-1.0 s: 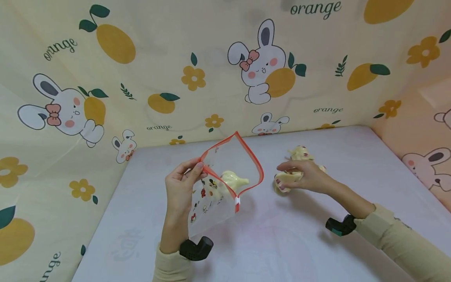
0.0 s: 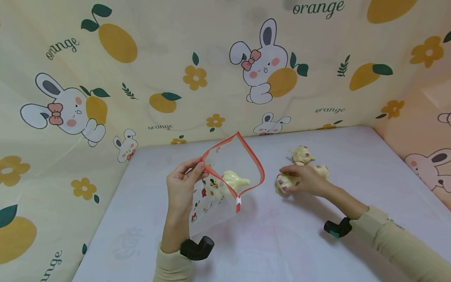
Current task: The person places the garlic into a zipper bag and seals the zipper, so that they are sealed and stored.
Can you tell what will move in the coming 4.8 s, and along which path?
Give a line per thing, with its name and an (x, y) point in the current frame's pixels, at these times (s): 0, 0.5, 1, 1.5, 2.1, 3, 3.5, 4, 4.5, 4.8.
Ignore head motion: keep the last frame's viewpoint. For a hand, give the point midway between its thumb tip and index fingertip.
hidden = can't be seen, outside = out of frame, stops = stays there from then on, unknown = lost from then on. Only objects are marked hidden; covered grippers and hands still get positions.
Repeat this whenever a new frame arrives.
garlic bulb with purple marks: (285, 183) (286, 186) (287, 188) (288, 189) (288, 186) (290, 172) (290, 167) (287, 159) (284, 154) (281, 152)
right hand: (286, 181) (288, 184) (290, 188) (290, 189) (290, 185) (293, 173) (292, 167) (291, 160) (287, 154) (285, 152)

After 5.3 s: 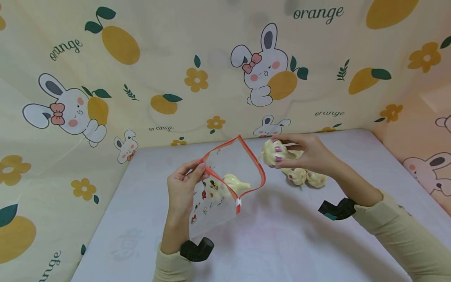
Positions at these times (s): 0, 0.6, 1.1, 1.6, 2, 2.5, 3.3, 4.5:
garlic bulb with purple marks: (275, 153) (264, 156) (258, 159) (252, 163) (247, 167) (239, 169) (235, 170) (229, 170)
right hand: (278, 153) (268, 156) (262, 159) (255, 163) (250, 166) (243, 168) (253, 165) (266, 182)

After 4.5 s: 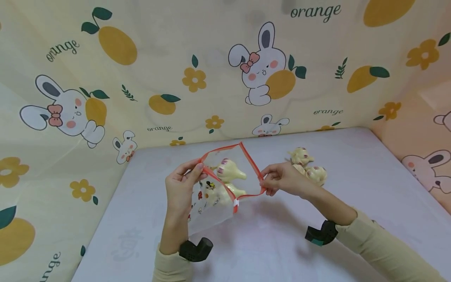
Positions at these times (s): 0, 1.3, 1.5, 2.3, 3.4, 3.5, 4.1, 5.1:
clear zipper bag with red trim: (221, 187) (221, 175) (220, 174) (208, 167) (214, 169) (214, 169) (217, 171) (219, 172)
garlic bulb with purple marks: (316, 175) (316, 175) (316, 175) (316, 175) (316, 175) (316, 175) (317, 174) (323, 164)
left hand: (207, 163) (199, 154) (198, 154) (186, 147) (194, 148) (195, 148) (199, 148) (202, 149)
right hand: (264, 182) (268, 159) (273, 159) (311, 162) (327, 168) (326, 169) (319, 173) (326, 161)

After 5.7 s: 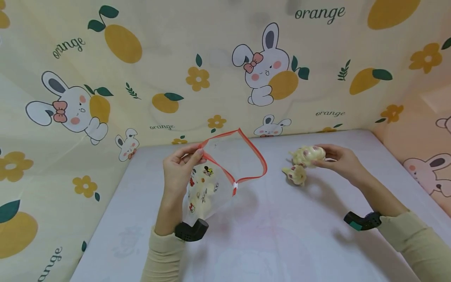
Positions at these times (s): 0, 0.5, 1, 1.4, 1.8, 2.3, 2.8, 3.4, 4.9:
garlic bulb with purple marks: (314, 156) (306, 150) (296, 146) (290, 145) (284, 145) (275, 147) (265, 154) (260, 158) (215, 191)
right hand: (317, 154) (311, 149) (299, 145) (293, 144) (288, 144) (279, 147) (269, 154) (264, 158) (290, 160)

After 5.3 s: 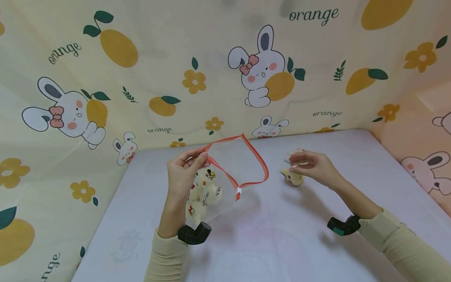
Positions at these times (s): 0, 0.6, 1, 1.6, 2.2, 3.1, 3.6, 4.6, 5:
garlic bulb with purple marks: (294, 176) (294, 176) (294, 176) (294, 176) (294, 175) (294, 175) (295, 175) (296, 170) (297, 166)
right hand: (294, 164) (299, 167) (301, 168) (299, 170) (297, 172) (297, 172) (297, 172) (299, 168) (301, 165)

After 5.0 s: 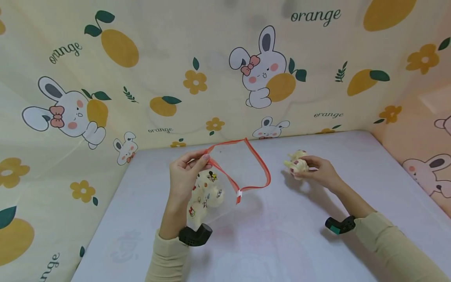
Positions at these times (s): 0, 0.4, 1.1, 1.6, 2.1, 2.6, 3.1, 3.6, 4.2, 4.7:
garlic bulb with purple marks: (298, 168) (298, 164) (296, 160) (293, 156) (290, 154) (286, 153) (278, 154) (273, 158) (268, 162) (263, 167)
right hand: (301, 166) (302, 163) (299, 159) (297, 156) (294, 155) (291, 153) (283, 155) (278, 158) (272, 164) (268, 167)

